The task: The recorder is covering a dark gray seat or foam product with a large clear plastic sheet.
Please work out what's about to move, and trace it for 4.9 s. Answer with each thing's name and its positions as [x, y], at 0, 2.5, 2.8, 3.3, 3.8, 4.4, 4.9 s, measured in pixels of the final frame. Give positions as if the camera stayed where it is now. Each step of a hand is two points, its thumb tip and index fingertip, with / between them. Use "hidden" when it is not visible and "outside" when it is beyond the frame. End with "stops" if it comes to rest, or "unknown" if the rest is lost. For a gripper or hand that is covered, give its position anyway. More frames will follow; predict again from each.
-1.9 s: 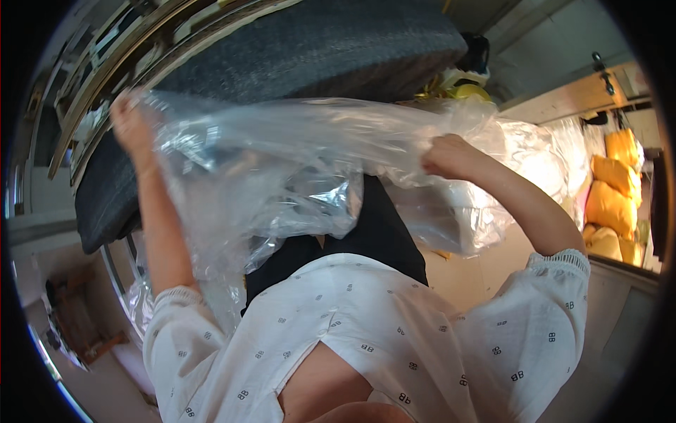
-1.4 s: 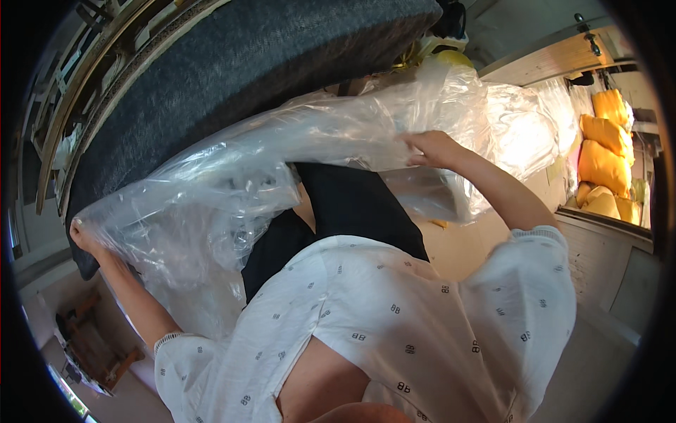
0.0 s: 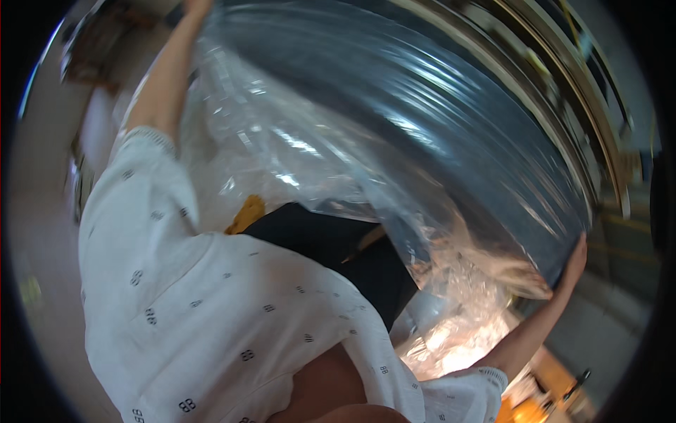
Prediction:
large clear plastic sheet: [370, 159] [424, 179] [416, 181] [411, 182] [404, 178] [388, 129] [398, 128]
left hand: outside outside outside outside [174, 15]/[178, 12] outside outside
right hand: [583, 234]/[581, 233] [555, 292]/[566, 283] [579, 245]/[588, 251] [565, 240]/[568, 243] [576, 225]/[581, 220] [601, 227]/[600, 228] [604, 222]/[604, 235]

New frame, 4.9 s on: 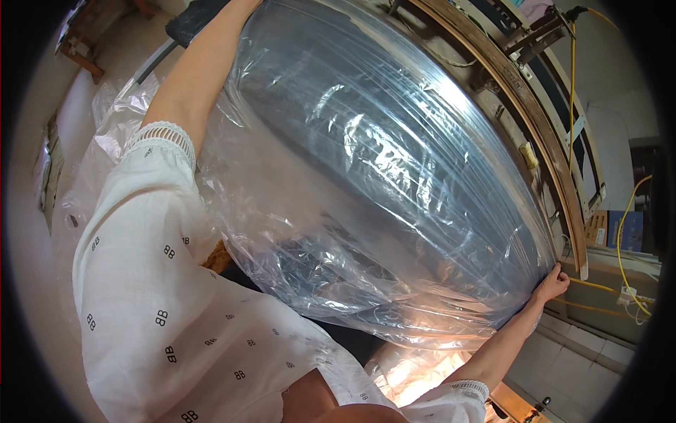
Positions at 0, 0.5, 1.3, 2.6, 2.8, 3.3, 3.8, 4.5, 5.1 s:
large clear plastic sheet: [370, 190] [372, 201] [414, 274] [441, 290] [429, 283] [393, 280] [383, 265] [396, 193] [404, 197]
left hand: outside outside [319, 11]/[326, 1] [389, 120]/[382, 114] [268, 103]/[266, 100] [172, 129]/[170, 126] [185, 134]/[190, 132] outside outside
right hand: [560, 263]/[558, 273] [569, 274]/[564, 274] [458, 370]/[467, 370] [547, 326]/[547, 327] [534, 294]/[537, 295] [520, 275]/[519, 282] [521, 277]/[521, 275] [548, 235]/[548, 235] [555, 243]/[553, 254]

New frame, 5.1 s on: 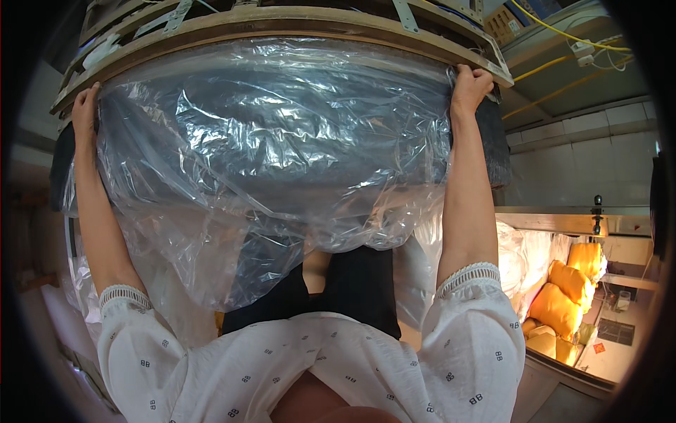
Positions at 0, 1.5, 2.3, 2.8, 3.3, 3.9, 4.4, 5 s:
large clear plastic sheet: [277, 153] [270, 304] [287, 302] [362, 316] [351, 197] [328, 193] [307, 197] [281, 197]
left hand: [96, 86]/[96, 93] [422, 253]/[431, 242] [343, 347]/[356, 350] unknown
right hand: [463, 62]/[474, 73] [430, 269]/[412, 271] [388, 210]/[375, 219] [572, 236]/[570, 224] [504, 132]/[504, 120] [482, 138]/[488, 125] [497, 107]/[497, 113] [304, 259]/[314, 224]

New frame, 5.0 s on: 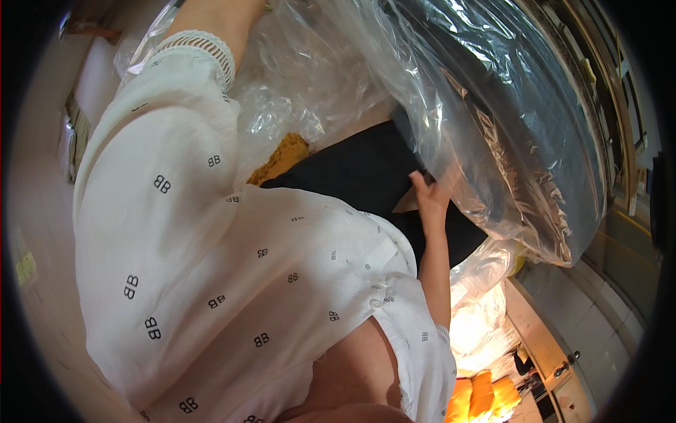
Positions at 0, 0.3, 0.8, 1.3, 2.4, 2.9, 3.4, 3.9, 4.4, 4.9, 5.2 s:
large clear plastic sheet: [459, 116] [470, 113] [474, 114] [469, 110] [491, 126] [486, 130] [482, 75] [464, 56] [459, 47] [476, 50] [488, 92]
right hand: [419, 174]/[448, 158] [462, 195]/[466, 176] [523, 271]/[537, 260] [586, 366]/[587, 363] [594, 207]/[593, 207] [587, 187]/[589, 189] [626, 211]/[625, 207] [607, 204]/[605, 207] [611, 207]/[607, 213] [611, 226]/[611, 229] [578, 225]/[587, 223]

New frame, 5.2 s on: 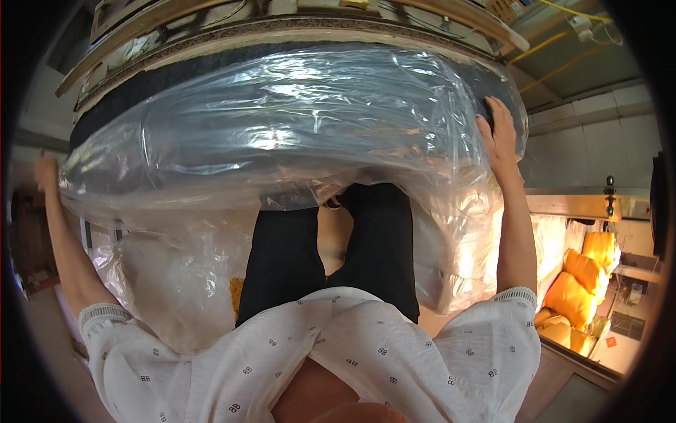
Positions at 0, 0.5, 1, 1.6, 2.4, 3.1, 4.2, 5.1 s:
large clear plastic sheet: [296, 132] [419, 163] [404, 141] [395, 157] [369, 182] [293, 110] [262, 135] [259, 234]
left hand: [57, 141]/[50, 141] [226, 63]/[223, 62] [223, 77]/[216, 78] [120, 193]/[118, 193] [124, 223]/[128, 223] [138, 57]/[136, 58] [107, 124]/[108, 122] [174, 197]/[156, 205]
right hand: [486, 119]/[493, 104] [505, 216]/[488, 204] [542, 119]/[535, 116] [493, 107]/[496, 102] [483, 70]/[480, 68] [471, 47]/[474, 49] [482, 69]/[478, 72] [376, 263]/[370, 221]

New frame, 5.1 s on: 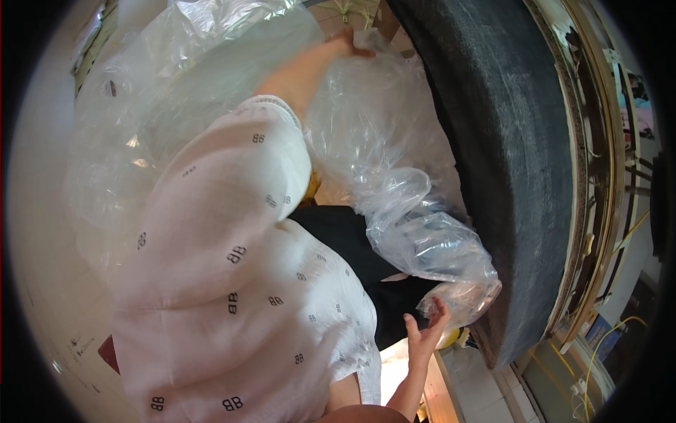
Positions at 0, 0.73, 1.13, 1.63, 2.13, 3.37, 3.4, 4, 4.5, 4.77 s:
large clear plastic sheet: [407, 206] [405, 186] [412, 263] [154, 124] [355, 142] [355, 142] [355, 142] [355, 142] hidden hidden
large clear plastic sheet: hidden hidden hidden hidden hidden [407, 323] [405, 318] [399, 325] [427, 369] [432, 409]
left hand: [373, 56]/[351, 30] [323, 163]/[294, 158] [216, 151]/[210, 150] unknown
right hand: [408, 317]/[441, 300] [449, 208]/[450, 188] [475, 236]/[500, 187] [534, 294]/[541, 284] [537, 296]/[542, 289] [432, 348]/[431, 344] [429, 342]/[427, 338] [392, 343]/[390, 338] [429, 378]/[430, 375] [462, 414]/[464, 413]

